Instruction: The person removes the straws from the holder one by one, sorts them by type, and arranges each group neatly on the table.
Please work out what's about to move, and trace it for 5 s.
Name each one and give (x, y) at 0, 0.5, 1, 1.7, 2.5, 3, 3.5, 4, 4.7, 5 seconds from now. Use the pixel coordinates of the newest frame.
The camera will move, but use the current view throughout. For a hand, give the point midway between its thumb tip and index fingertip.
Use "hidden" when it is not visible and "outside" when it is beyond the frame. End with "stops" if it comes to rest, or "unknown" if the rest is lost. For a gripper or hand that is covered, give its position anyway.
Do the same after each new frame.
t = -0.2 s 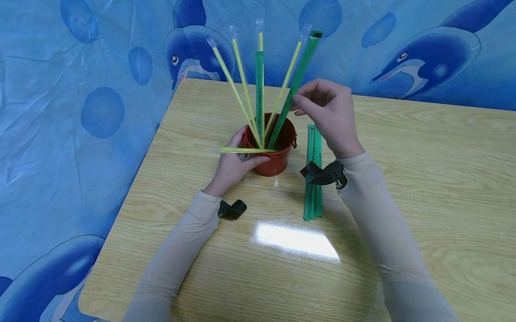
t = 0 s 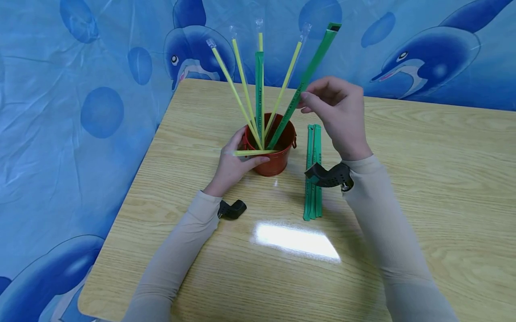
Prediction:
green paper-wrapped straw: (300, 93) (326, 85) (366, 81) (386, 105) (352, 140) (339, 155) (332, 165) (328, 169) (326, 172) (325, 173)
right hand: (307, 94) (333, 85) (374, 80) (392, 105) (361, 132) (347, 143) (339, 150) (334, 156) stops

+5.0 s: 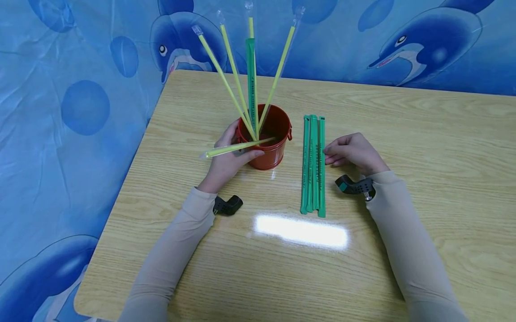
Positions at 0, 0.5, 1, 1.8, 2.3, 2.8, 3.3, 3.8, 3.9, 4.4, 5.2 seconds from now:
right hand: (329, 151) (329, 149) (329, 149) (324, 154) (327, 152) (328, 151) (323, 142) (306, 130) (302, 129) (287, 120) (264, 98)

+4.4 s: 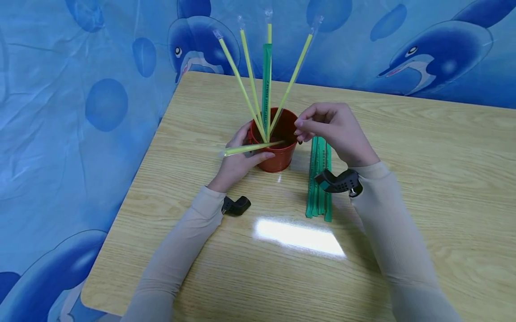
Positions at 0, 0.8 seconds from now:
right hand: (300, 124) (279, 101)

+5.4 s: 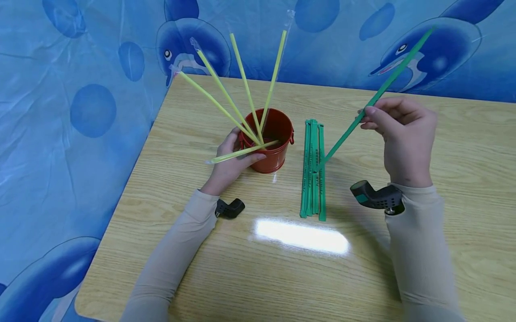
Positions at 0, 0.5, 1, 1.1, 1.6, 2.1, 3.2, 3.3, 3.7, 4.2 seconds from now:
green paper-wrapped straw: (368, 108) (353, 126) (338, 148) (336, 152) (330, 164) (329, 170) stops
right hand: (374, 106) (361, 123) (342, 138) (341, 141) (336, 152) (334, 159) (333, 162) unknown

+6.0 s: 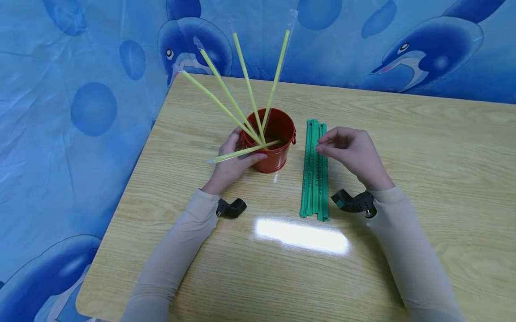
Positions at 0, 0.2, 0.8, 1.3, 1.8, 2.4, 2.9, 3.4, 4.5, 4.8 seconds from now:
yellow straw in clear wrapper: (244, 151) (244, 151) (244, 151) (242, 151) (241, 154) (246, 150) (272, 130) (307, 111) (399, 109) (403, 113)
right hand: (321, 145) (312, 145) (268, 150) (259, 152) (258, 151) (260, 147) (278, 136) (303, 122) (401, 106) (406, 111)

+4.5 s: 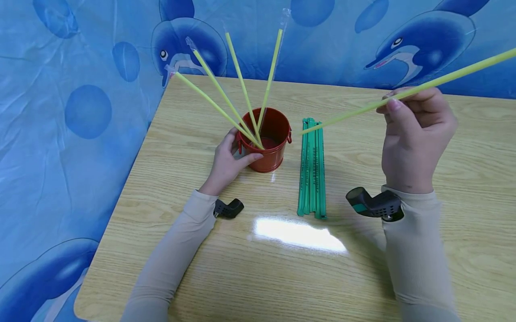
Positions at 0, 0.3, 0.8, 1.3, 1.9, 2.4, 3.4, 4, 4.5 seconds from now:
yellow straw in clear wrapper: (394, 99) (399, 104) (394, 119) (374, 146) (360, 163) (355, 170) (348, 170) stops
right hand: (397, 95) (401, 101) (397, 118) (379, 145) (364, 156) (358, 162) stops

